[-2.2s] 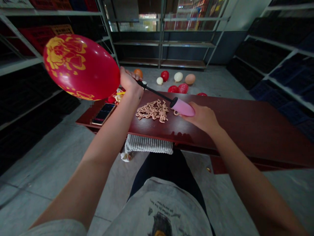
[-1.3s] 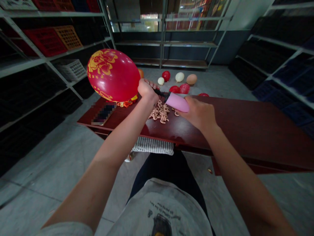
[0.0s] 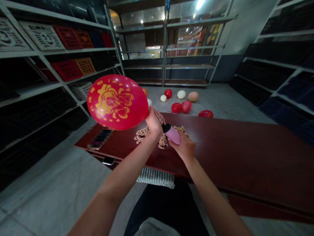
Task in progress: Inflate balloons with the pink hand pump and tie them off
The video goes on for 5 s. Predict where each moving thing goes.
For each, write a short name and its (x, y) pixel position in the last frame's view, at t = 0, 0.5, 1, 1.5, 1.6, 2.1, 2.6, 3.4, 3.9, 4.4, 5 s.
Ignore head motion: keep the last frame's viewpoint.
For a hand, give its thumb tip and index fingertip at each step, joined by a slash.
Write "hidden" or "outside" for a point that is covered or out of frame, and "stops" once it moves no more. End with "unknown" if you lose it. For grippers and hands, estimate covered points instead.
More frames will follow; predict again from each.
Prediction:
red balloon with gold print: (118, 102) (108, 113) (72, 87) (124, 99) (120, 104) (101, 111) (70, 96) (131, 84) (105, 106) (76, 73) (128, 79)
pink hand pump: (171, 132) (162, 136) (162, 136) (170, 133) (169, 134) (162, 135) (160, 136) (175, 127) (162, 134) (162, 132) (171, 129)
left hand: (152, 106)/(156, 117) (137, 114)/(136, 121) (116, 98)/(116, 106) (149, 108)/(151, 118) (149, 110)/(152, 119) (131, 113)/(131, 120) (111, 101)/(111, 109) (162, 95)/(165, 105) (131, 109)/(133, 115) (117, 85)/(119, 95) (153, 95)/(157, 107)
right hand: (171, 138)/(176, 131) (168, 141)/(171, 136) (167, 141)/(171, 136) (170, 139)/(176, 132) (170, 139)/(176, 132) (167, 141)/(171, 135) (165, 142)/(170, 134) (172, 135)/(181, 129) (169, 140)/(172, 133) (168, 140)/(170, 132) (172, 137)/(177, 129)

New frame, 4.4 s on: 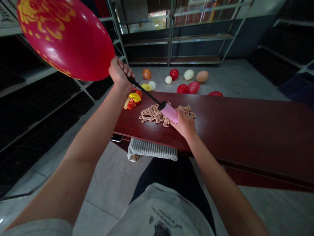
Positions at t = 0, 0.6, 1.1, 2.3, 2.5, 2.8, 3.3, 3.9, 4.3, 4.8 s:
red balloon with gold print: (67, 38) (128, 46) (121, 93) (118, 92) (114, 100) (116, 99) (115, 102) (113, 92) (114, 95) (103, 103)
pink hand pump: (167, 110) (176, 107) (178, 121) (170, 116) (171, 117) (178, 119) (196, 122) (172, 117) (179, 121) (206, 128)
left hand: (116, 57)/(119, 68) (157, 67)/(161, 82) (149, 95)/(153, 104) (145, 96)/(150, 107) (145, 97)/(150, 108) (144, 97)/(149, 108) (144, 98)/(147, 108) (146, 96)/(150, 108) (147, 97)/(151, 107) (141, 92)/(146, 106)
right hand: (172, 118)/(175, 110) (176, 116)/(182, 107) (187, 130)/(189, 121) (177, 124)/(179, 116) (178, 124)/(180, 116) (185, 127)/(187, 118) (209, 129)/(211, 121) (179, 125)/(182, 115) (186, 130)/(189, 120) (218, 138)/(222, 128)

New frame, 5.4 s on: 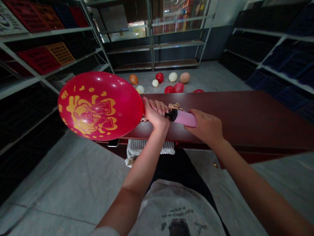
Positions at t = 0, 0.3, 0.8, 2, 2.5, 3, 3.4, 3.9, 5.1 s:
red balloon with gold print: (101, 106) (91, 106) (88, 104) (86, 105) (81, 105) (83, 111) (99, 109) (108, 93) (119, 74)
pink hand pump: (181, 117) (176, 116) (183, 117) (167, 112) (173, 116) (181, 113) (171, 116) (166, 114) (173, 109)
left hand: (142, 97)/(152, 110) (139, 96)/(149, 110) (131, 96)/(139, 108) (130, 96)/(139, 107) (125, 98)/(133, 108) (121, 99)/(127, 107) (136, 99)/(143, 109) (138, 93)/(143, 103) (152, 84)/(155, 92)
right hand: (188, 123)/(190, 112) (183, 122)/(186, 114) (189, 123)/(195, 116) (173, 118)/(175, 106) (180, 121)/(183, 113) (189, 118)/(194, 112) (179, 120)/(180, 111) (171, 121)/(173, 113) (173, 114)/(179, 110)

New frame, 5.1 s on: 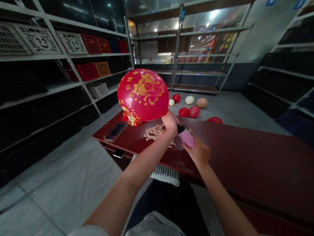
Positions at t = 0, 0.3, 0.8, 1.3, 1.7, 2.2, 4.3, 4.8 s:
red balloon with gold print: (143, 95) (135, 96) (107, 86) (123, 76) (135, 90) (114, 100) (167, 93) (137, 89)
pink hand pump: (185, 135) (179, 134) (175, 136) (181, 134) (179, 134) (174, 137) (181, 132) (152, 124)
left hand: (169, 108)/(171, 116) (162, 110)/(162, 115) (138, 100)/(140, 105) (158, 99)/(162, 107) (165, 107)/(168, 115) (145, 108)/(143, 112) (155, 114)/(157, 114) (139, 111)/(142, 113)
right hand: (184, 140)/(191, 137) (182, 141)/(187, 134) (179, 143)/(184, 137) (183, 141)/(189, 136) (181, 141)/(187, 135) (179, 144)/(183, 138) (171, 137)/(166, 133) (144, 135)/(137, 131)

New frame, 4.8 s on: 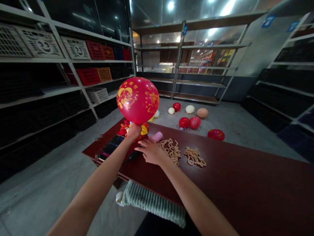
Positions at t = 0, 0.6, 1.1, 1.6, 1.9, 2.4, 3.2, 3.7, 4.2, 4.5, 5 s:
red balloon with gold print: (138, 100) (178, 107) (202, 117) (197, 118) (200, 118) (220, 120) (207, 123) (207, 124) (207, 123) (206, 124) (199, 124)
pink hand pump: (153, 140) (144, 142) stops
short beige tie string: hidden hidden hidden hidden hidden hidden (185, 141) (190, 142) (185, 137) (191, 141) (195, 143)
left hand: (139, 124)/(142, 126) (167, 137)/(167, 138) (191, 147)/(185, 149) (192, 145)/(191, 146) (192, 144)/(189, 143) (191, 153)/(192, 153) (185, 140)/(192, 138) (188, 138)/(188, 140) (185, 135)/(185, 138) (192, 140)/(192, 138) (190, 142)/(196, 137)
right hand: (143, 154)/(135, 148) (172, 143)/(164, 132) (192, 147)/(188, 142) (192, 143)/(188, 143) (193, 143)/(189, 142) (204, 138)/(202, 138) (195, 140)/(192, 140) (196, 139)/(193, 140) (194, 141)/(191, 141) stops

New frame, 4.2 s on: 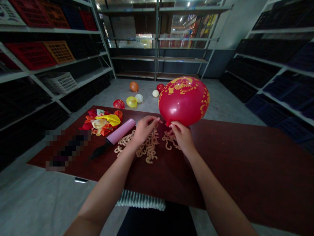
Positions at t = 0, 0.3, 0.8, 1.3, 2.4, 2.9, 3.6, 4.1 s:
red balloon with gold print: (184, 102) (182, 103) (175, 104) (171, 101) (176, 107) (188, 95) (180, 108) (154, 107)
short beige tie string: (160, 122) (167, 125) (171, 128) (172, 131) (161, 124) (167, 129) (162, 124) (176, 131)
left hand: (160, 119)/(161, 122) (165, 125)/(166, 123) (165, 128)/(171, 121) (167, 129)/(172, 125) (159, 118)/(159, 119) (168, 124)/(167, 123) (158, 118)/(158, 119) (171, 134)/(174, 134)
right hand: (171, 125)/(168, 125) (169, 126)/(166, 126) (169, 126)/(167, 127) (167, 128)/(166, 130) (158, 135)/(155, 133) (161, 132)/(161, 128) (161, 131)/(161, 138) (178, 121)/(179, 128)

